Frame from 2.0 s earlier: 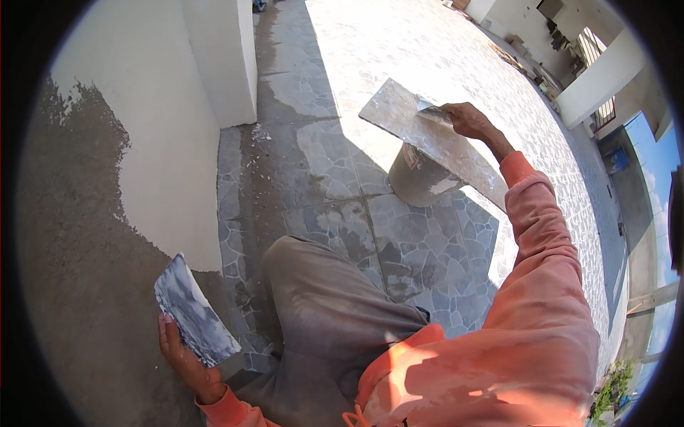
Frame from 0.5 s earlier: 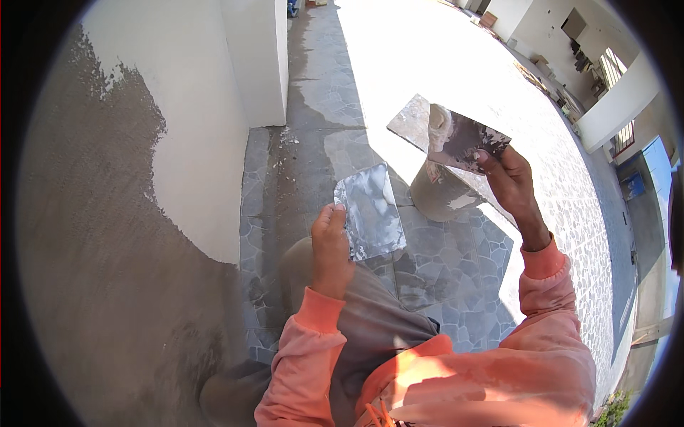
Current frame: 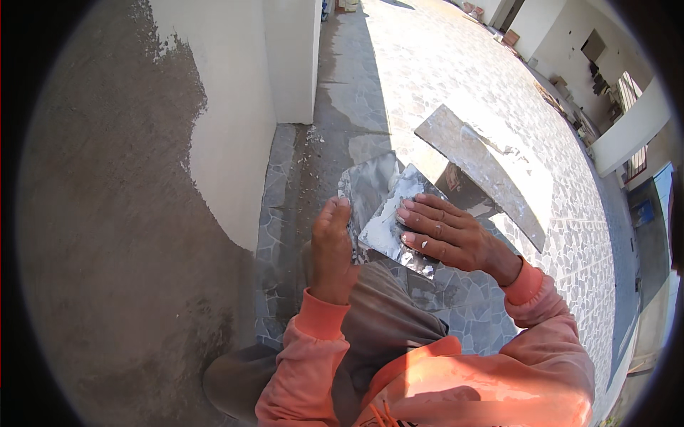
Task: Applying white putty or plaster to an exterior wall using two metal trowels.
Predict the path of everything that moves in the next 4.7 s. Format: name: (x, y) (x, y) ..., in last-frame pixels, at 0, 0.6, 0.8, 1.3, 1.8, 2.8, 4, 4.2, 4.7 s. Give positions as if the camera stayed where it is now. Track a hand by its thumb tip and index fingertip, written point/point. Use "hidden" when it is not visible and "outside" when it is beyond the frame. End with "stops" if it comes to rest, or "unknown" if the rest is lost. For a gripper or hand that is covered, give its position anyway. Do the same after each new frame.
large metal scraper blade with rounded corners: (369, 197) (373, 206) (359, 206) (351, 203) (350, 208) (349, 209) stops
small dark rectangular metal scraper blade: (406, 222) (460, 172) (490, 143) (490, 142) (489, 146) (489, 146) (492, 142) (500, 143) (504, 151)
left hand: (345, 200)/(359, 198) (337, 197)/(351, 191) (321, 194)/(334, 188) (315, 195)/(328, 191) (314, 198)/(327, 193) (312, 198)/(326, 197) (311, 203)/(323, 200) (314, 203)/(326, 199) (318, 203)/(330, 199)
right hand: (426, 246)/(406, 233) (476, 190)/(459, 171) (509, 160)/(498, 144) (509, 159)/(497, 146) (505, 154)/(488, 145) (505, 149)/(493, 144) (508, 144)/(494, 138) (513, 148)/(501, 144) (517, 159)/(509, 154)

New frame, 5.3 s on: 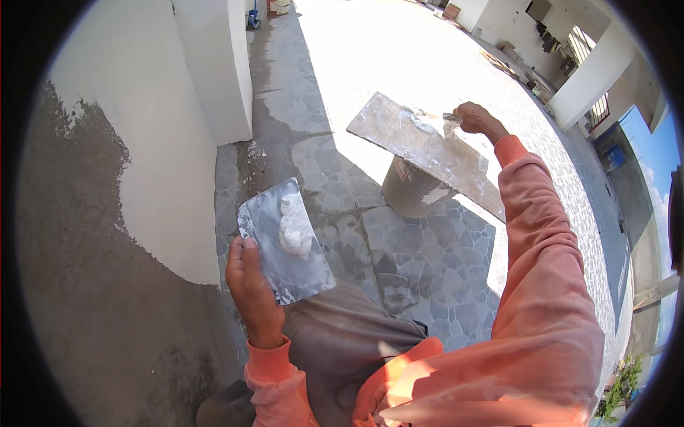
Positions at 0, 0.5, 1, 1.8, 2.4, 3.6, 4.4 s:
large metal scraper blade with rounded corners: (285, 242) (287, 243) (284, 244) (308, 240) (379, 202) (308, 215) (311, 223)
small dark rectangular metal scraper blade: (451, 122) (442, 128) (440, 127) (470, 130) (466, 137) (469, 172) (436, 137)
left hand: (248, 242)/(261, 235) (246, 242)/(258, 233) (247, 241)/(260, 234) (273, 237)/(286, 233) (345, 190)/(358, 193) (263, 209)/(278, 199) (265, 219)/(277, 208)
right hand: (464, 126)/(456, 122) (457, 129)/(445, 125) (458, 124)/(446, 119) (475, 130)/(468, 126) (480, 149)/(473, 136) (477, 166)/(475, 173) (456, 142)/(451, 142)

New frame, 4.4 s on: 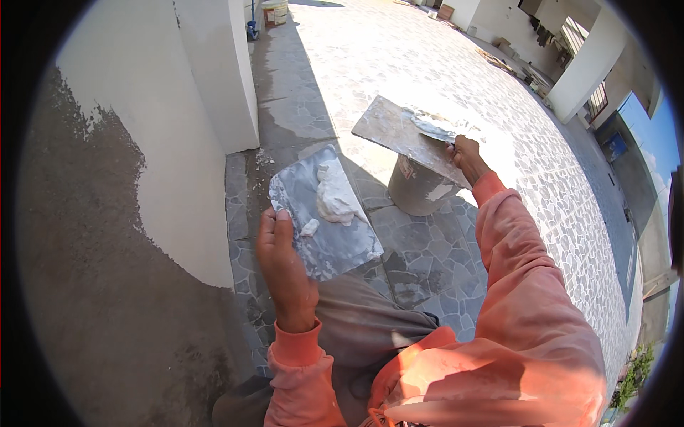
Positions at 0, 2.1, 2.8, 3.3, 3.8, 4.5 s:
large metal scraper blade with rounded corners: (325, 215) (328, 226) (296, 219) (245, 252) (241, 266) (249, 269)
small dark rectangular metal scraper blade: (437, 135) (446, 105) (360, 189) (300, 254) (278, 259) (272, 225)
left hand: (282, 212)/(293, 202) (287, 221)/(294, 210) (255, 221)/(266, 205) (214, 256)/(224, 236) (207, 274)/(212, 252) (206, 276)/(212, 255)
right hand: (456, 139)/(452, 139) (457, 117)/(453, 111) (377, 194)/(369, 174) (321, 251)/(303, 242) (307, 260)/(277, 254) (305, 234)/(271, 218)

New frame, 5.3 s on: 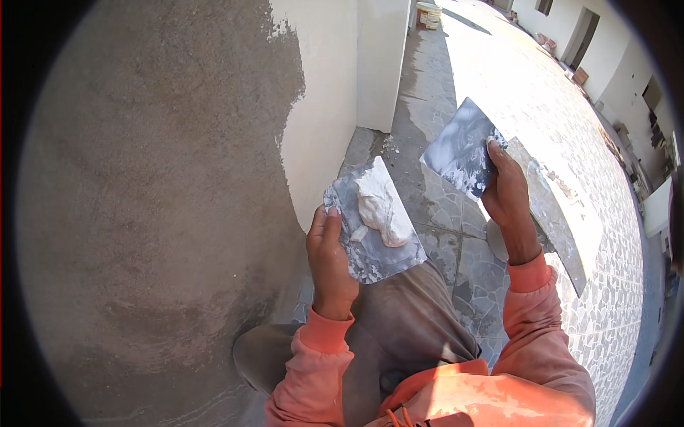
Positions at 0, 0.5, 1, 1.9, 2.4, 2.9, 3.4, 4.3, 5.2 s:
large metal scraper blade with rounded corners: (373, 222) (387, 233) (373, 227) (377, 226) (338, 199) (407, 208) (397, 210) (325, 228) (303, 255)
small dark rectangular metal scraper blade: (463, 148) (416, 189) (464, 156) (429, 229) (412, 252) (413, 241) (415, 235) (358, 229) hidden
left hand: (334, 208)/(348, 200) (350, 214)/(361, 203) (337, 212)/(351, 200) (337, 207)/(351, 197) (308, 212)/(314, 204) (374, 241)/(381, 213) (371, 260)/(382, 220) (280, 284)/(313, 247) (295, 284)/(287, 258)
right hand: (490, 141)/(475, 145) (433, 173)/(417, 183) (475, 180)/(466, 173) (431, 236)/(421, 215) (442, 247)/(426, 244) (433, 226)/(418, 221) (434, 221)/(416, 213) (374, 212)/(342, 205) unknown

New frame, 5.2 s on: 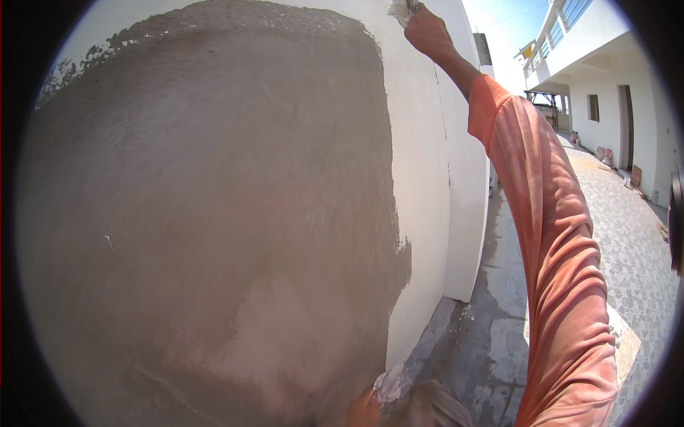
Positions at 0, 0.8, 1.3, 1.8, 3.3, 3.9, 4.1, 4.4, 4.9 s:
large metal scraper blade with rounded corners: (390, 384) (395, 390) (387, 390) (383, 392) (380, 395) (381, 395) (381, 395) (387, 388) (399, 386)
small dark rectangular metal scraper blade: (404, 10) (372, 98) (381, 183) (391, 269) (387, 39) (373, 93) (383, 131) (424, 193) (399, 353)
left hand: (379, 400)/(379, 384) (382, 406)/(380, 393) (376, 408)/(375, 395) (375, 407)/(368, 389) (367, 406)/(369, 387) (367, 404)/(368, 387) (368, 406)/(367, 386) (372, 394)/(374, 376) (385, 360)/(391, 340)
right hand: (413, 18)/(411, 9) (383, 114)/(376, 92) (404, 204)/(382, 182) (402, 280)/(390, 266) (388, 43)/(388, 37) (392, 114)/(374, 89) (402, 153)/(386, 128) (441, 210)/(434, 206) (421, 360)/(404, 345)

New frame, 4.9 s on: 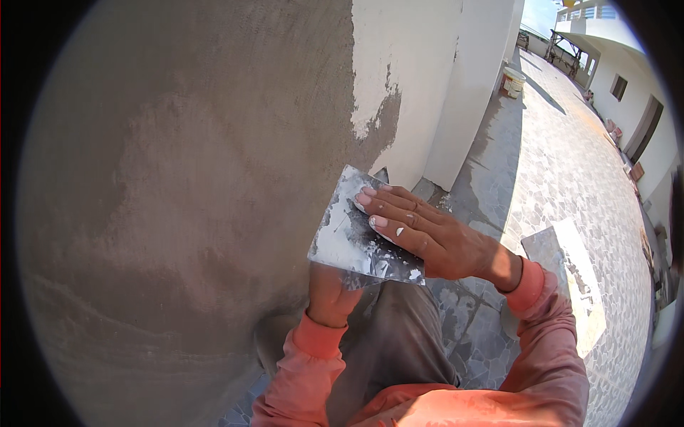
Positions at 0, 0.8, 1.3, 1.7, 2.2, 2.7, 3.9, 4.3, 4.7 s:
large metal scraper blade with rounded corners: (359, 279) (351, 227) (349, 241) (359, 246) (337, 212) (375, 229) (349, 258) (327, 224) (375, 225)
small dark rectangular metal scraper blade: (363, 230) (386, 253) (393, 241) (420, 205) (408, 259) (404, 241) (391, 241) (416, 257) (391, 263)
left hand: (343, 237)/(355, 210) (346, 240)/(350, 223) (334, 244)/(337, 228) (327, 243)/(328, 226) (322, 240)/(309, 222) (358, 266)/(359, 237) (325, 250)/(333, 238) (305, 239)/(299, 223) (354, 264)/(346, 238)
right hand: (396, 246)/(374, 217) (410, 271)/(394, 257) (412, 262)/(396, 246) (436, 223)/(421, 203) (424, 272)/(415, 267) (418, 242)/(410, 236) (407, 255)/(393, 240) (432, 266)/(424, 261) (408, 266)/(401, 263)

